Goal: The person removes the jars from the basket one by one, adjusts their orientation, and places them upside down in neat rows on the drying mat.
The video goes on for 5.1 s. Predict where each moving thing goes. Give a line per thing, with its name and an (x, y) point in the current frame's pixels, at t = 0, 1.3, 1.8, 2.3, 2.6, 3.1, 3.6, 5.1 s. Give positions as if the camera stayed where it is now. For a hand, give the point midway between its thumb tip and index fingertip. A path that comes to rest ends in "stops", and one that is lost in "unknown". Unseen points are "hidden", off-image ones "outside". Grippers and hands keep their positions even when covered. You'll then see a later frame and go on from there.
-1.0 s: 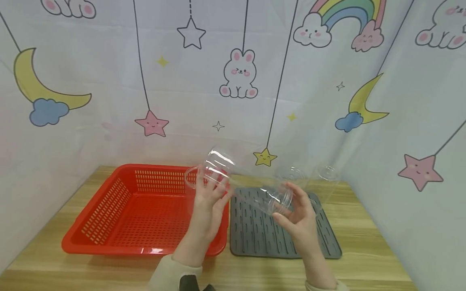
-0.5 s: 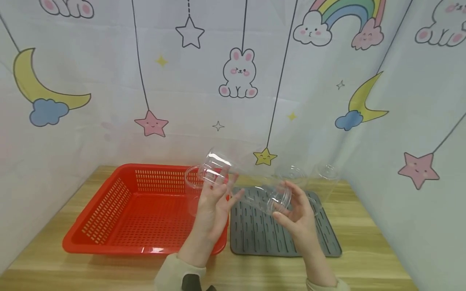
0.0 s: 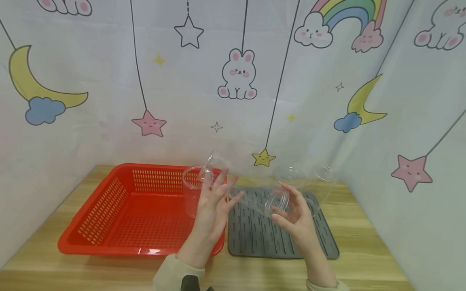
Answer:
tall narrow clear plastic jar: (245, 184) (250, 164) (252, 171) (253, 177) (254, 179) (255, 183) (257, 186) (256, 187)
left hand: (215, 173) (240, 152) (246, 157) (247, 162) (248, 166) (250, 171) (252, 173) (249, 167)
right hand: (271, 198) (317, 204) (331, 214) (322, 221) (324, 223) stops

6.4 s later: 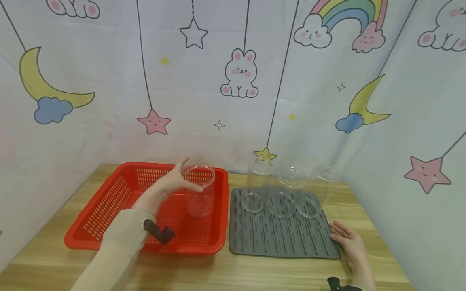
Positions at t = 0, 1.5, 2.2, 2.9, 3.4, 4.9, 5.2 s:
wide clear plastic jar: (199, 191) (195, 178) (198, 172) (218, 186) (230, 197) (254, 187) (252, 188)
left hand: (192, 171) (190, 167) (197, 163) (234, 185) (249, 199) (214, 179) (213, 179)
right hand: (327, 225) (326, 226) (337, 205) (305, 191) (266, 199) (275, 196) (273, 197)

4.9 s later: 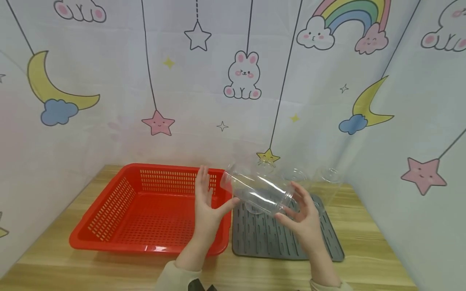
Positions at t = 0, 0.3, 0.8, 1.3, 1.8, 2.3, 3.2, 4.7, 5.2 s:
wide clear plastic jar: (257, 188) (256, 189) (246, 196) (247, 195) (249, 195) (267, 199) (305, 209) (328, 221) (330, 221)
left hand: (218, 179) (216, 179) (223, 180) (225, 182) (227, 182) (253, 187) (299, 202) (323, 212) (325, 210)
right hand: (278, 197) (276, 198) (269, 200) (269, 199) (289, 200) (327, 203) (329, 220) (332, 228) (332, 229)

